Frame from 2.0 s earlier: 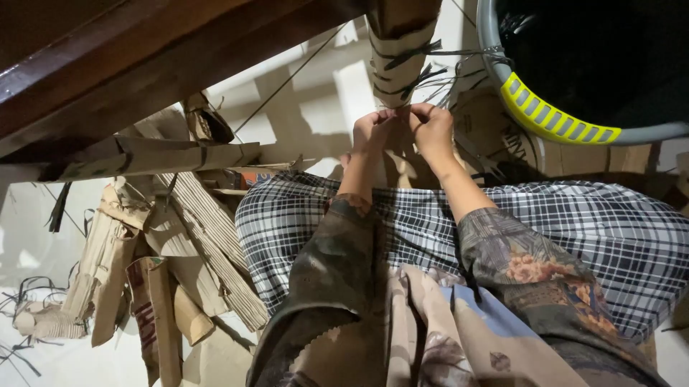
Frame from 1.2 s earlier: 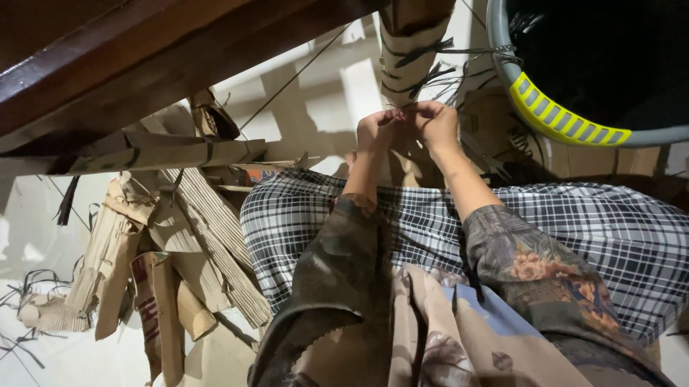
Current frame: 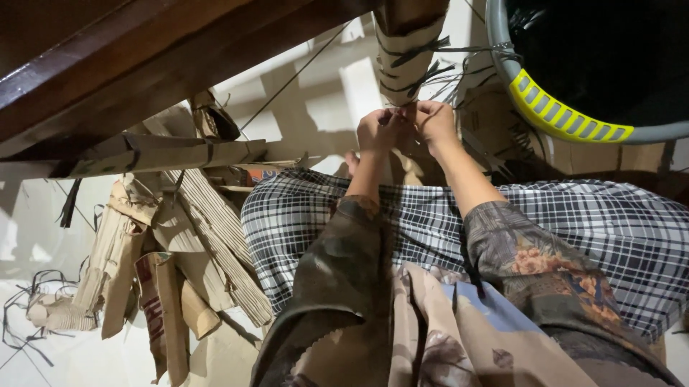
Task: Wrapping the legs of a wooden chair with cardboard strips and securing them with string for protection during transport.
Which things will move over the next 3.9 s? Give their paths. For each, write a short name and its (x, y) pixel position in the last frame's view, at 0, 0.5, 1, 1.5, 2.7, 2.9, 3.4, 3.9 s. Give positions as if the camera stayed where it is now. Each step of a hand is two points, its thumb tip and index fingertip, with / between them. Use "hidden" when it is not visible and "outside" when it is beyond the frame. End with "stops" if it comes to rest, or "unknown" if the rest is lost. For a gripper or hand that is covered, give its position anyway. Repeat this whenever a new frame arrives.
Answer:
wooden chair: (199, 65) (199, 65) (199, 65) (199, 65) (199, 65) (199, 65) (185, 51) (212, 29)
black plastic string: (403, 109) (402, 107) (407, 109) (406, 111) (404, 105) (403, 105) (391, 90) (391, 90)
left hand: (402, 114)/(397, 120) (398, 115)/(395, 113) (402, 112)/(397, 129) (399, 114)/(402, 125) (394, 103)/(393, 105) (385, 106)/(368, 100) (301, 180)/(263, 156) (250, 148)/(210, 161)
right hand: (403, 109)/(404, 110) (404, 110)/(408, 108) (407, 115)/(409, 113) (410, 125)/(407, 125) (418, 105)/(419, 108) (420, 107)/(429, 87) (408, 67)/(419, 53) (393, 77)/(406, 54)

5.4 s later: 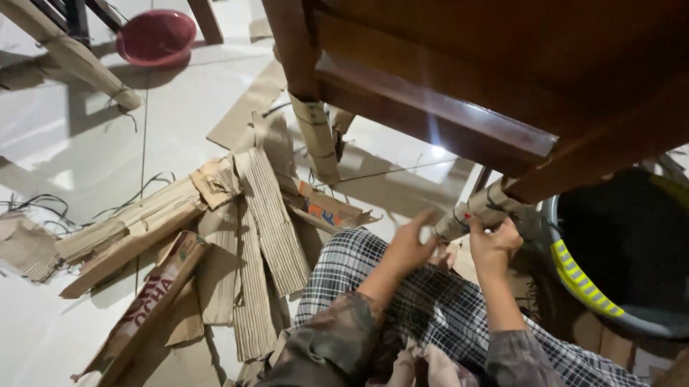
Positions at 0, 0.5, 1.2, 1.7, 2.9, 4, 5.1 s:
wooden chair: (463, 86) (399, 83) (330, 107) (285, 126) (412, 118) (348, 99) (348, 99)
left hand: (437, 237)/(437, 208) (418, 231)/(407, 203) (420, 244)/(372, 223) (397, 237)/(368, 218) (395, 228)/(368, 207) (477, 308)/(495, 307) outside
right hand: (477, 216)/(487, 218) (396, 201)/(406, 201) (437, 175)/(440, 159) (438, 158)/(432, 163) (457, 247)/(462, 233) (517, 315)/(509, 303) outside

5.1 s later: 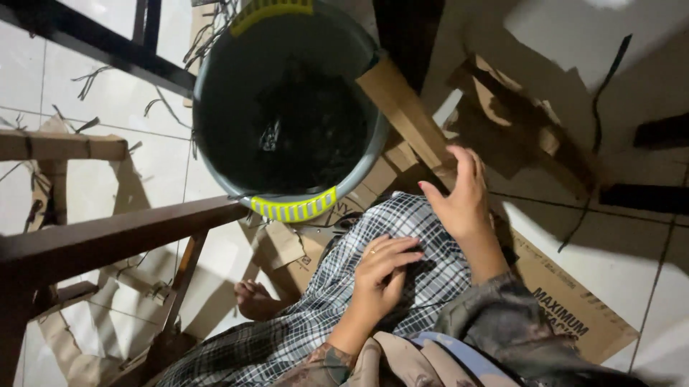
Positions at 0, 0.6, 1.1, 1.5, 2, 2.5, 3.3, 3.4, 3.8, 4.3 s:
folded brown cardboard sleeve: (409, 116) (387, 138) (282, 264) (263, 301) (229, 298) (204, 283) stops
left hand: (402, 262)/(421, 258) (404, 232)/(381, 193) (320, 281)/(278, 247) (267, 335)/(267, 320) outside outside outside outside outside outside
right hand: (424, 182)/(449, 149) (417, 187)/(429, 153) (326, 273)/(286, 248) (283, 310)/(243, 299) (234, 332)/(200, 326) outside outside outside outside outside

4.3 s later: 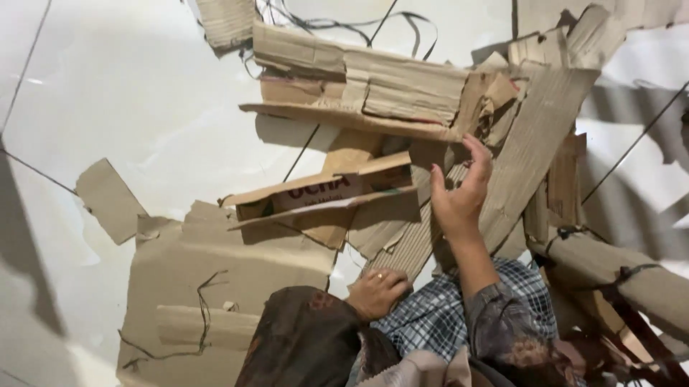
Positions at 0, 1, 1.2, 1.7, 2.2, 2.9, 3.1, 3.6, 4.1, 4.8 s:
torn brown printed cardboard strip: (350, 118) (342, 151) (295, 188) stops
wide creased cardboard piece: (366, 75) (366, 75) (366, 75) (357, 99) (348, 79) stops
small crumpled cardboard scrap: (487, 104) (487, 104) (483, 106) (474, 170) (421, 177) (419, 184) stops
corrugated cardboard strip: hidden hidden hidden (467, 85) (467, 85) (467, 85) (467, 89) (521, 152) (529, 358) outside
left hand: (398, 293)/(410, 283) (399, 291)/(410, 285) (399, 291)/(408, 286) (400, 290)/(403, 288) (399, 294)/(402, 288) (400, 297)/(393, 294) (395, 296)/(395, 292) (392, 291)/(397, 277) (399, 312)/(411, 314) outside
right hand: (437, 165)/(465, 141) (450, 136)/(454, 128) (473, 127)/(511, 116) (494, 183)/(494, 165) (456, 164)/(469, 174) (452, 147)/(479, 106) (464, 125)/(460, 117) (487, 175)/(480, 175) (550, 368)/(520, 364) outside

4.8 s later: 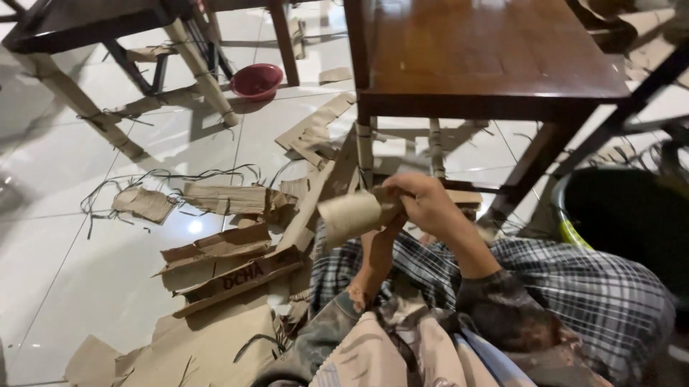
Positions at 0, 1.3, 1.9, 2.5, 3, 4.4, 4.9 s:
folded brown cardboard sleeve: (458, 200) (458, 200) (458, 200) (458, 200) (458, 200) (458, 200) (441, 232)
corrugated cardboard strip: (357, 213) (437, 186) (439, 183) (441, 194) (440, 186) stops
left hand: (406, 207)/(395, 195) (432, 186)/(423, 193) (446, 214)/(441, 214) (421, 218)/(421, 191) (420, 192)/(427, 174) (428, 222)/(422, 219) (427, 269)/(429, 267)
right hand: (400, 191)/(383, 184) (465, 198)/(455, 177) (450, 181)/(456, 175) (466, 193)/(468, 189) (461, 193)/(464, 186) (461, 240)/(465, 228) (456, 249)/(455, 240)

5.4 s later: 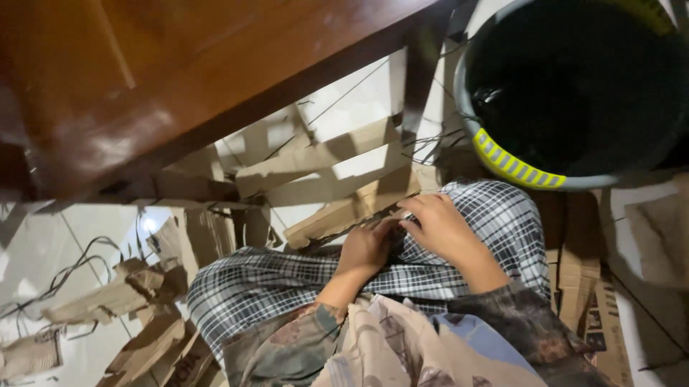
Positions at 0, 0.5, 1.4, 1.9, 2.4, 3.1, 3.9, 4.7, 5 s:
black plastic string: hidden hidden (526, 123) (465, 156) (354, 201) (357, 187) (353, 174) (340, 141) (329, 134)
left hand: (388, 238)/(395, 225) (476, 193)/(492, 190) (515, 174)/(521, 154) (445, 182)/(467, 166) (341, 209)/(345, 200) (330, 190)/(339, 190) (350, 191)/(354, 186) (341, 170)/(344, 160) (347, 175)/(348, 163)
right hand: (401, 223)/(400, 206) (483, 175)/(480, 168) (531, 129)/(527, 122) (454, 182)/(440, 177) (367, 197)/(365, 192) (388, 194)/(389, 182) (364, 156)/(359, 152) (337, 149)/(337, 142) (327, 139)/(321, 137)

